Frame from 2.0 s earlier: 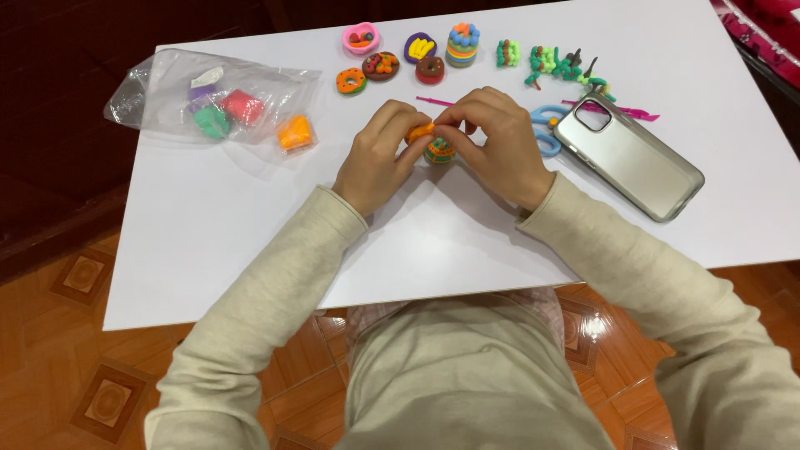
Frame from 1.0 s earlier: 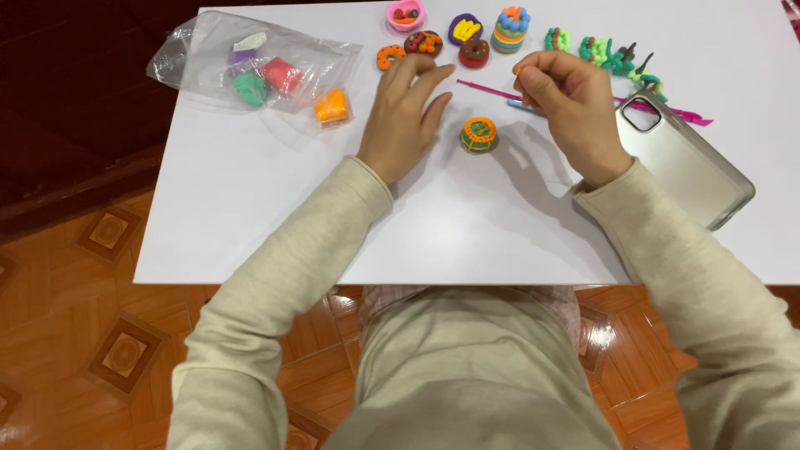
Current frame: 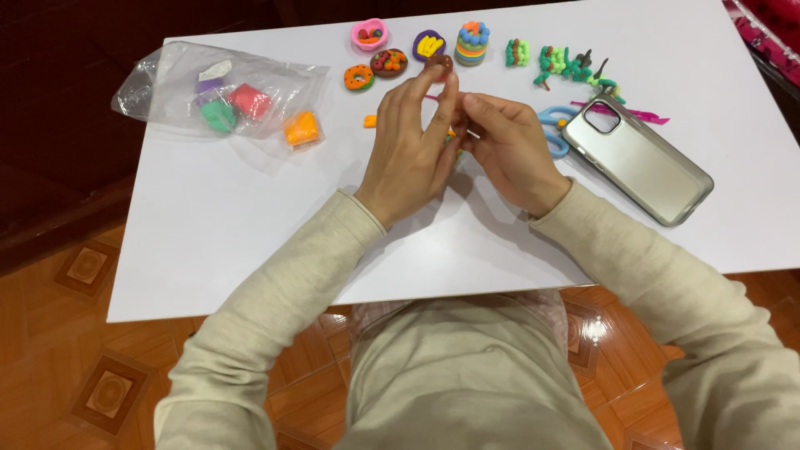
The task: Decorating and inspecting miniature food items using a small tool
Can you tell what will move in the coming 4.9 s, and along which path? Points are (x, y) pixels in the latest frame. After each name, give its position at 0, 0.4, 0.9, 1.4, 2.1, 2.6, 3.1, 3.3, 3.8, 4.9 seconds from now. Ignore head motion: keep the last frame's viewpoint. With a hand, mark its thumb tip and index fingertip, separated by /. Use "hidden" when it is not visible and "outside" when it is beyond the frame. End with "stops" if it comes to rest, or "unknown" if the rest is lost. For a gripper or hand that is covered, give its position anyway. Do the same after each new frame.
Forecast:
small strip of orange clay: (371, 121) (387, 119) (407, 109) (436, 125) (389, 120) hidden hidden hidden hidden (375, 122)
left hand: (451, 133)/(458, 82) (366, 129)/(381, 75) (409, 113)/(406, 108) (444, 132)/(440, 124) (394, 124)/(385, 115) (438, 116)/(453, 99) (445, 120)/(436, 121) (444, 119)/(437, 118) (445, 120)/(452, 106) (452, 144)/(472, 95)
right hand: (468, 97)/(449, 104) (488, 81)/(485, 90) (477, 92)/(468, 93) (448, 112)/(452, 114) (479, 85)/(471, 91) (455, 110)/(443, 115) (450, 114)/(432, 123) (447, 119)/(431, 126) (456, 108)/(443, 107) (475, 119)/(457, 96)

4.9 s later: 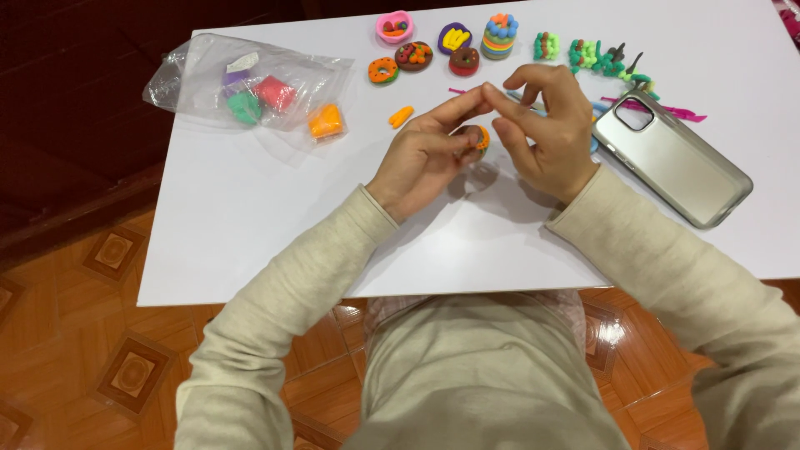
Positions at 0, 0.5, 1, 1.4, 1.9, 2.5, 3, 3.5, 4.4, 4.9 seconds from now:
green and orange miniature clay cake: (479, 140) (479, 140) (479, 140) (479, 140) (464, 129) (441, 118) stops
left hand: (475, 140)/(496, 90) (467, 143)/(490, 85) (470, 150)/(499, 87) (461, 130)/(470, 73) (473, 149)/(459, 76) (442, 115)/(434, 70) (433, 114)/(427, 74) stops
right hand: (500, 114)/(483, 91) (496, 124)/(479, 87) (495, 114)/(477, 90) (505, 81)/(516, 85) (498, 139)/(506, 135) (502, 161)/(490, 151) (501, 155)/(503, 154) (504, 160)/(512, 161) (505, 160)/(510, 162) (520, 150)/(501, 149)

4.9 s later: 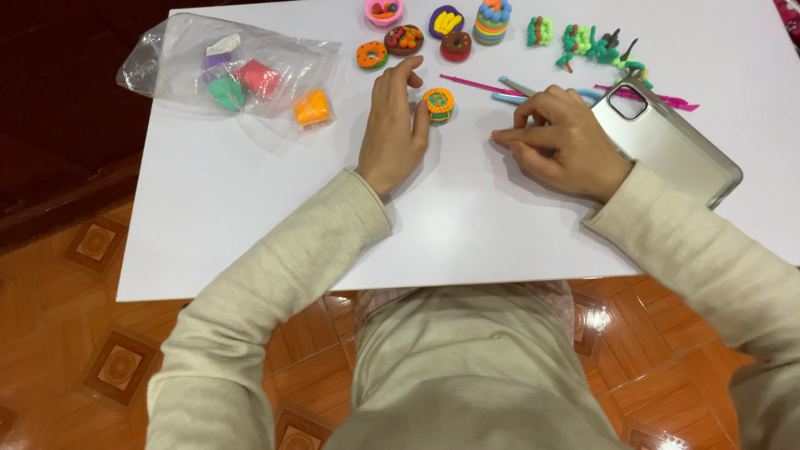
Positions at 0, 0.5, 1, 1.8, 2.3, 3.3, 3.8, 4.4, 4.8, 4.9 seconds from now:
green and orange miniature clay cake: (438, 105) (438, 105) (438, 105) (438, 105) (438, 105) (439, 104) (439, 104) (468, 107) stops
left hand: (421, 103)/(421, 62) (421, 103)/(423, 63) (418, 107)/(423, 64) (427, 126)/(433, 66) (424, 123)/(432, 65) (437, 126)/(438, 67) (445, 119)/(436, 64) (472, 125)/(452, 59) stops
right hand: (513, 138)/(494, 136) (507, 140)/(494, 137) (522, 118)/(512, 111) (527, 135)/(505, 127) (536, 136)/(505, 131) (517, 127)/(508, 107) (509, 119)/(508, 116) (489, 103)/(492, 109) stops

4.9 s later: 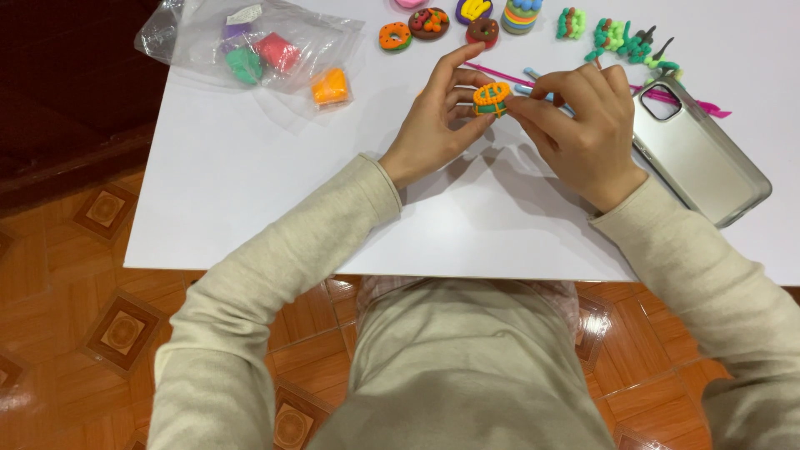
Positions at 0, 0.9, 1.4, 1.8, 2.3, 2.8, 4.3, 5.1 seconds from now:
left hand: (495, 118)/(481, 48) (498, 113)/(480, 46) (503, 120)/(488, 47) (502, 121)/(489, 47) (504, 120)/(488, 41) (503, 121)/(479, 32) (502, 119)/(483, 41) (504, 120)/(486, 43)
right hand: (510, 95)/(513, 103) (533, 86)/(538, 80) (521, 100)/(523, 101) (523, 97)/(526, 99) (522, 100)/(529, 98) (523, 104)/(525, 82) (517, 113)/(506, 86) (514, 117)/(505, 87)

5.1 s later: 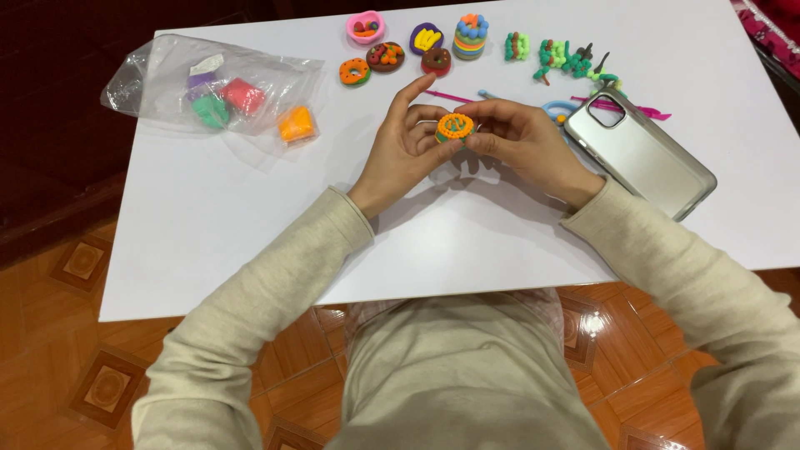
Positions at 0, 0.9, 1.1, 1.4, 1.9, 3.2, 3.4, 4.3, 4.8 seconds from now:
right hand: (468, 140)/(457, 114) (478, 130)/(463, 112) (480, 123)/(463, 111) (475, 130)/(460, 116) (472, 136)/(457, 119) (482, 123)/(462, 120) (481, 129)/(464, 116) (474, 134)/(459, 113) (467, 142)/(458, 108)

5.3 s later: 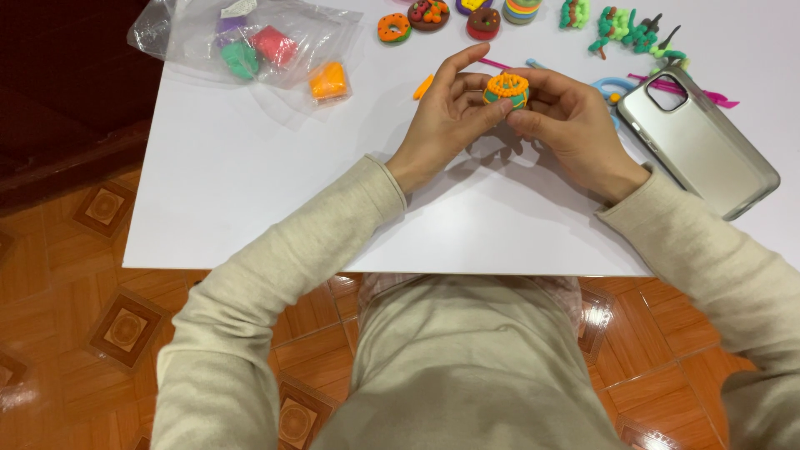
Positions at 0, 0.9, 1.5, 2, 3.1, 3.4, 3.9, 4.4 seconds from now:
green and orange miniature clay cake: (506, 91) (507, 90) (509, 88) (515, 88) (504, 110) stops
small strip of orange clay: (424, 86) (424, 86) (424, 86) hidden (437, 83) (492, 110) hidden hidden
left hand: (507, 106)/(488, 47) (507, 105)/(489, 46) (508, 109)/(487, 45) (496, 105)/(482, 42) (443, 85)/(443, 81) (499, 114)/(506, 107) (510, 132)/(517, 124) (507, 130)/(512, 127)
right hand: (511, 118)/(505, 77) (522, 105)/(508, 77) (516, 109)/(507, 72) (523, 105)/(512, 72) (528, 123)/(528, 71) (515, 115)/(514, 95) (509, 124)/(510, 117) (507, 122)/(514, 119)

